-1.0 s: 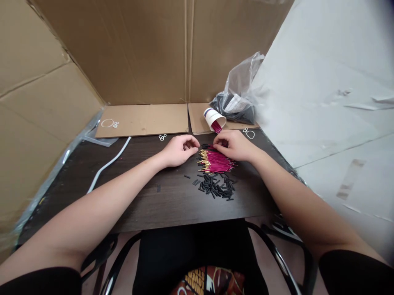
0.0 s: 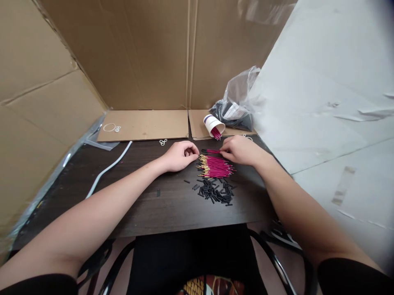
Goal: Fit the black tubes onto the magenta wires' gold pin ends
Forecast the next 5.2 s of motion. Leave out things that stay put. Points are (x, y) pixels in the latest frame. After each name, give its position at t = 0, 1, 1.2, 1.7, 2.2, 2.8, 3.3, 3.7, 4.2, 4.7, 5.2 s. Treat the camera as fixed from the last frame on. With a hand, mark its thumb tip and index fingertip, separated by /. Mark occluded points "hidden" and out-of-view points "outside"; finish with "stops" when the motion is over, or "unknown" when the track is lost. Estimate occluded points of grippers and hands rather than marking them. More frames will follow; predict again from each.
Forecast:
small bunch of sleeved magenta wires: (212, 152) (221, 140) (221, 140) (220, 147) (220, 145) (221, 136) (220, 135) (220, 137) (218, 135) hidden hidden
right hand: (222, 153)/(222, 157) (227, 149)/(231, 150) (228, 148)/(231, 150) (223, 154)/(229, 150) (224, 151)/(224, 150) (225, 141)/(225, 141) (225, 132)/(228, 134) (222, 145)/(228, 141) (219, 140)/(224, 143) (216, 147)/(222, 149) (217, 148)/(224, 148)

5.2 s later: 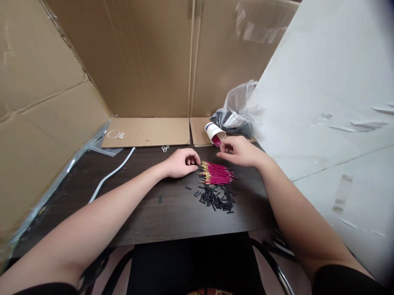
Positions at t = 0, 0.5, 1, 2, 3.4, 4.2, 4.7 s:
magenta wire with gold pin: hidden hidden (214, 165) (212, 161) (210, 160) stops
left hand: (197, 168)/(198, 166) (199, 173)/(202, 168) (202, 168)/(200, 170) (200, 163)/(197, 167) (199, 159)/(198, 163) (201, 157)/(200, 158) (203, 160)/(199, 155)
right hand: (218, 155)/(225, 155) (215, 172)/(215, 169) (221, 170)/(219, 173) (215, 162)/(214, 164) (211, 160)/(209, 162) (208, 160)/(206, 161) (208, 158)/(207, 161)

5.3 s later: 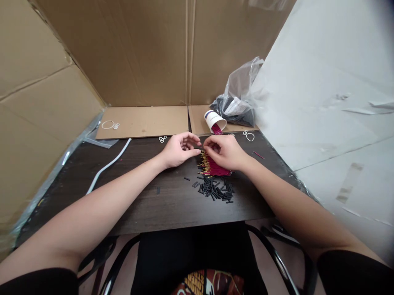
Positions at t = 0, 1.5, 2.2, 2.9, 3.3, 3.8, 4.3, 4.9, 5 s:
short black tube: hidden hidden hidden hidden (201, 165) (196, 150) stops
left hand: (200, 153)/(198, 143) (199, 165)/(200, 165) (196, 169)/(197, 170) (201, 164)/(204, 165) (199, 166)/(199, 168) (197, 152)/(195, 153) stops
right hand: (206, 148)/(205, 151) (215, 149)/(215, 151) (213, 152)/(212, 158) (213, 153)/(212, 158) (214, 154)/(212, 158) (213, 150)/(211, 152) (214, 151)/(211, 152) stops

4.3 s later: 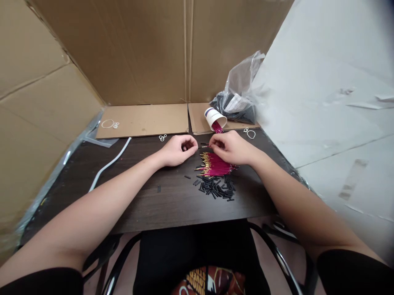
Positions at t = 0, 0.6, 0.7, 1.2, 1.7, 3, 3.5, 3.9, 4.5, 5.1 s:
left hand: (198, 149)/(196, 150) (198, 149)/(197, 151) (198, 150)/(197, 151) (198, 151)/(197, 152) (198, 151)/(198, 151) (198, 150)/(197, 151) (197, 145)/(197, 143) (197, 152)/(197, 151) (202, 165)/(201, 163) (198, 156)/(197, 158)
right hand: (214, 148)/(211, 150) (212, 148)/(208, 151) (212, 149)/(208, 151) (211, 150)/(208, 152) (211, 149)/(207, 152) (209, 149)/(206, 151) (210, 146)/(208, 148) (211, 145)/(210, 147) (214, 156)/(215, 157) (213, 153)/(215, 155)

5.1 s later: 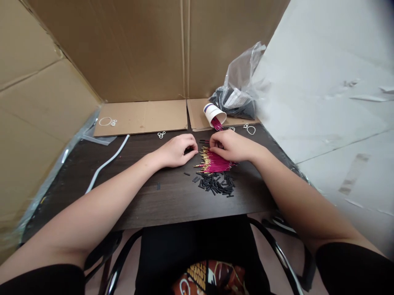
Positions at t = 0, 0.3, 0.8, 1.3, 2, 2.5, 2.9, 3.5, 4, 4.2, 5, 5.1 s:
magenta wire with gold pin: (211, 149) (210, 150) (209, 145) (208, 142) (207, 144) (205, 143) (205, 144) (209, 143) (208, 141) hidden hidden hidden
short black tube: (197, 151) (196, 149) (194, 143) (198, 141) (200, 143) (201, 143) (202, 144) (203, 142) (203, 141) (203, 141) hidden hidden
magenta wire with gold pin: hidden hidden hidden hidden hidden hidden hidden hidden (213, 152) (213, 150) (209, 142) (209, 140)
short black tube: hidden hidden hidden hidden hidden hidden hidden hidden hidden hidden (193, 158) (194, 146)
left hand: (197, 152)/(196, 155) (196, 150)/(195, 152) (193, 146)/(193, 147) (198, 144)/(200, 142) (200, 146)/(201, 145) (200, 147)/(201, 146) (200, 148)/(202, 144) (199, 152)/(199, 151) (203, 167)/(198, 162) (201, 171)/(199, 164) (193, 160)/(191, 162) (195, 148)/(193, 150)
right hand: (212, 150)/(214, 152) (211, 151)/(213, 152) (211, 146)/(211, 148) (211, 146)/(210, 148) (209, 147)/(209, 149) (206, 146)/(206, 148) (207, 145)/(206, 148) (210, 143)/(211, 145) (215, 152)/(214, 153) (217, 151)/(215, 155) (209, 142)/(208, 144) (209, 141)/(208, 143)

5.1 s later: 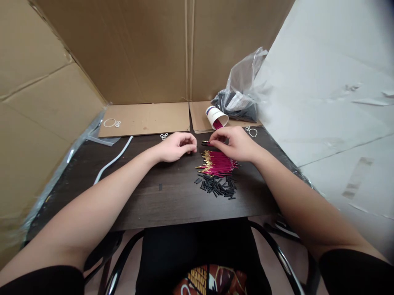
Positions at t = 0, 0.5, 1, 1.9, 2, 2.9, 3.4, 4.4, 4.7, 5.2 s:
short black tube: (196, 147) (200, 144) (201, 145) (203, 148) (203, 147) (205, 146) (205, 145) hidden hidden hidden
magenta wire with gold pin: hidden hidden hidden hidden hidden hidden hidden (216, 160) (215, 155) (211, 147)
short black tube: hidden hidden hidden hidden hidden hidden hidden (203, 175) (202, 171) (200, 145)
left hand: (197, 150)/(195, 152) (200, 146)/(200, 144) (201, 147)/(201, 146) (202, 149)/(204, 148) (202, 149)/(204, 148) (201, 152)/(200, 152) (204, 158)/(201, 157) (204, 178)/(205, 176) (201, 173)/(201, 175) (201, 145)/(200, 146)
right hand: (211, 143)/(210, 146) (209, 144)/(207, 147) (209, 145)/(207, 148) (206, 147)/(205, 150) (206, 147)/(204, 150) (211, 147)/(211, 149) (217, 146)/(217, 144) (219, 161)/(221, 164) (220, 158)/(220, 160) (213, 146)/(210, 148)

